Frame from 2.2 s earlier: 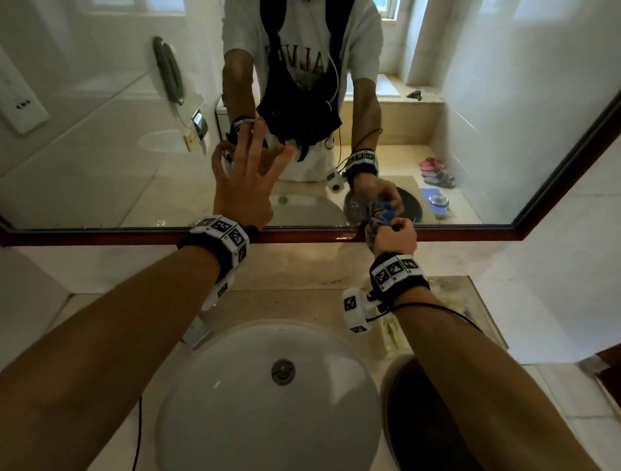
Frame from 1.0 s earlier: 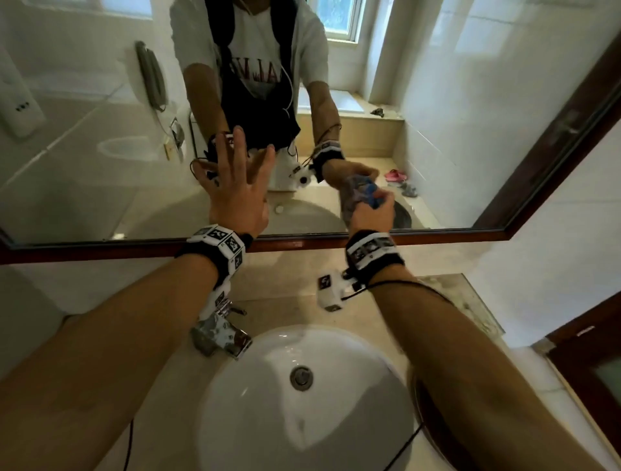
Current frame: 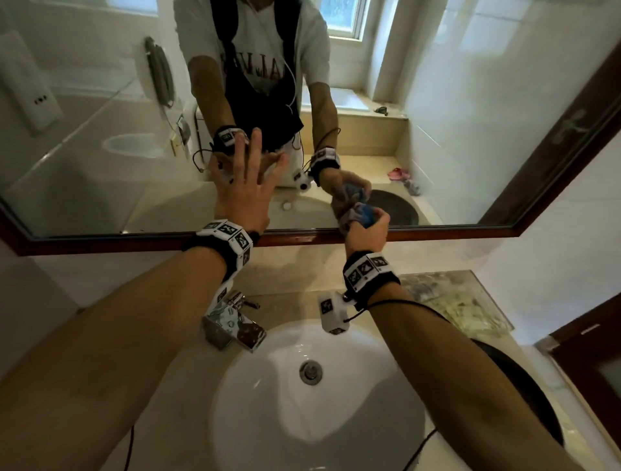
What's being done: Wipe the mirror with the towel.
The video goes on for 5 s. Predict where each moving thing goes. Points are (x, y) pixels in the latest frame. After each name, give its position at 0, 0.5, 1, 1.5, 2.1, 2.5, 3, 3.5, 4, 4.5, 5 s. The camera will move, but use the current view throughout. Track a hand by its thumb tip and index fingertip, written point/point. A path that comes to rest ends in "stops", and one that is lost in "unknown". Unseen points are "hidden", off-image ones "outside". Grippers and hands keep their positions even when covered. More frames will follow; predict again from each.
blue and grey towel: (358, 217) (401, 193) (328, 207) (375, 198) (254, 192) (350, 198) (380, 216) (305, 215) (310, 206) (310, 199) (267, 211)
left hand: (265, 219)/(281, 151) (271, 220)/(282, 151) (270, 217)/(282, 152) (275, 212)/(283, 150) (216, 198)/(220, 137) (231, 210)/(222, 141) (212, 201)/(225, 141) (196, 202)/(220, 143) (178, 199)/(200, 144) (187, 203)/(200, 143) (182, 206)/(198, 143)
right hand: (351, 221)/(367, 208) (388, 198)/(400, 198) (325, 215)/(336, 212) (379, 198)/(393, 189) (249, 198)/(264, 183) (345, 199)/(376, 196) (363, 211)/(393, 214) (286, 213)/(322, 215) (295, 199)/(316, 204) (294, 194)/(322, 204) (256, 206)/(291, 214)

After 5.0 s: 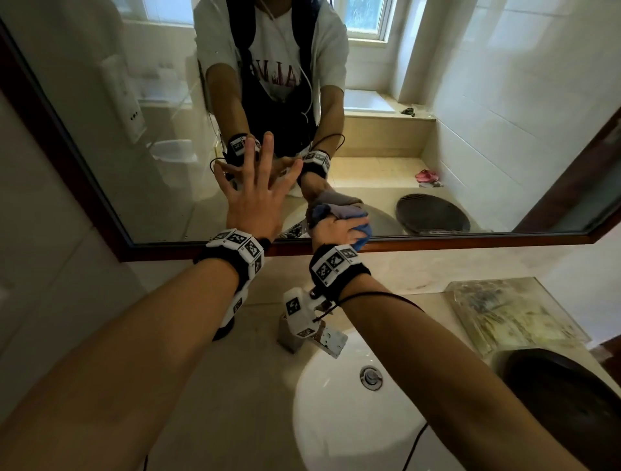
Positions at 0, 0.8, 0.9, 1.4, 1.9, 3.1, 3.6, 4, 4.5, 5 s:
blue and grey towel: (344, 219) (320, 230) (314, 228) (324, 214) (351, 210) (348, 224) (251, 232) (276, 215) (242, 234) (205, 238)
left hand: (273, 215)/(298, 156) (299, 244)/(311, 199) (302, 251)/(312, 200) (313, 233)/(311, 199) (343, 234)/(343, 209) (340, 243)/(340, 236) (240, 240)/(238, 236) (267, 228)/(268, 228) (228, 247)/(231, 243) (188, 247)/(190, 244)
right hand: (336, 214)/(367, 222) (317, 227)/(323, 224) (316, 234)/(316, 221) (332, 228)/(331, 216) (357, 223)/(353, 213) (383, 185)/(420, 212) (365, 185)/(396, 220) (315, 189)/(360, 215) (315, 191)/(353, 218) (306, 196)/(344, 222)

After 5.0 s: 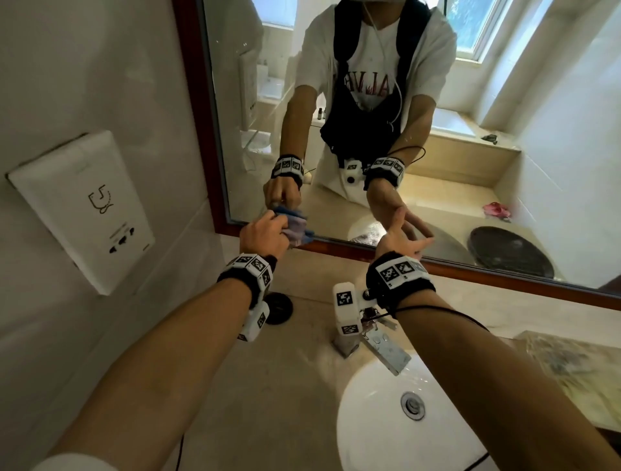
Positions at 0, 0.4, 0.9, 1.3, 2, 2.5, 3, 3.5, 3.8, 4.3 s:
blue and grey towel: (294, 228) (358, 242) (403, 250) (326, 230) (255, 193) (265, 67) (269, 108) (255, 29) outside outside
left hand: (279, 233)/(280, 231) (346, 251)/(345, 251) (384, 263)/(386, 258) (311, 233)/(314, 227) (243, 199)/(244, 194) (248, 86)/(249, 72) (258, 133)/(259, 126) (233, 50)/(240, 41) outside outside
right hand: (405, 208)/(433, 242) (433, 227)/(442, 245) (451, 230)/(480, 259) (402, 216)/(427, 256) (315, 204)/(333, 198) (316, 139)/(329, 52) (323, 135)/(337, 64) (317, 133)/(337, 69) (314, 103)/(326, 27) outside

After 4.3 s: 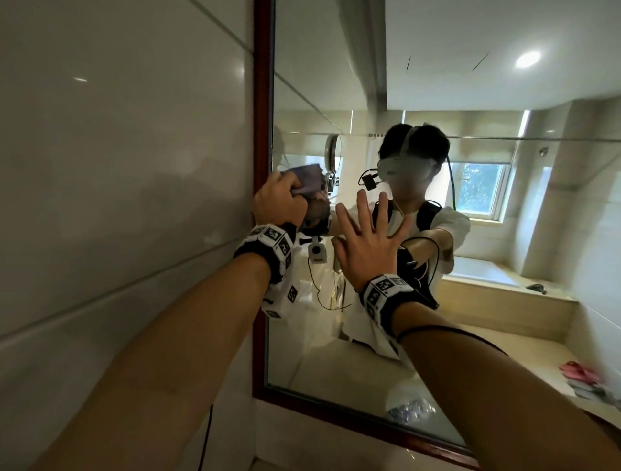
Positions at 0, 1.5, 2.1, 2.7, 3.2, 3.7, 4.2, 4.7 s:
blue and grey towel: (307, 184) (319, 277) (317, 335) (316, 357) (316, 386) (306, 347) (291, 325) (289, 385)
left hand: (293, 201)/(299, 193) (306, 293)/(311, 288) (304, 348)/(306, 349) (303, 371)/(306, 374) (304, 403)/(306, 403) (295, 353)/(296, 354) (275, 338)/(281, 334) (281, 403)/(287, 403)
right hand: (334, 240)/(341, 206) (343, 318)/(354, 283) (339, 358)/(349, 319) (336, 356)/(348, 321) (338, 356)/(348, 322) stops

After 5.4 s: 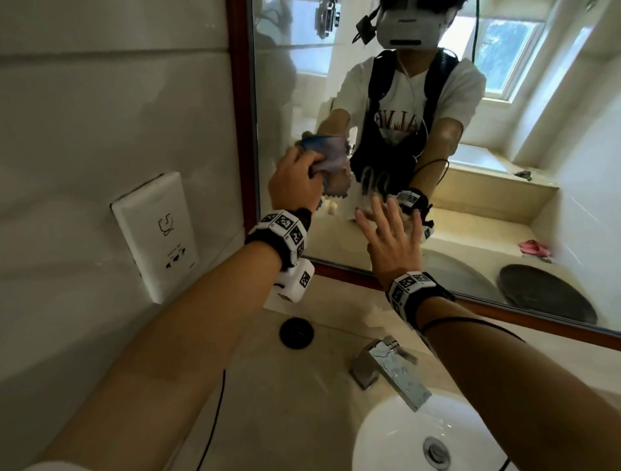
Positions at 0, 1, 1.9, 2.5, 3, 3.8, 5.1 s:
blue and grey towel: (328, 160) (346, 200) (370, 267) (399, 240) (409, 270) (441, 285) (553, 313)
left hand: (317, 173)/(321, 166) (331, 206)/(338, 199) (358, 281)/(361, 281) (384, 254)/(391, 246) (394, 288)/(400, 282) (430, 299)/(436, 293) (551, 324)/(546, 318)
right hand: (378, 252)/(360, 210) (389, 263)/(369, 223) (434, 311)/(432, 266) (440, 314)/(449, 287) (452, 322)/(465, 307) (557, 294)/outside outside

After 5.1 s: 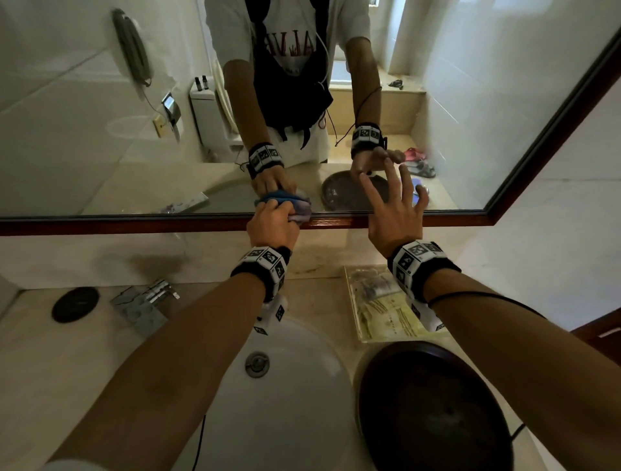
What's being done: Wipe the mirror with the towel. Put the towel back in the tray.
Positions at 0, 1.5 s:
blue and grey towel: (291, 208) (388, 293)
left hand: (289, 219)/(289, 215) (383, 317)/(390, 286)
right hand: (379, 221)/(366, 173) (400, 289)/(392, 272)

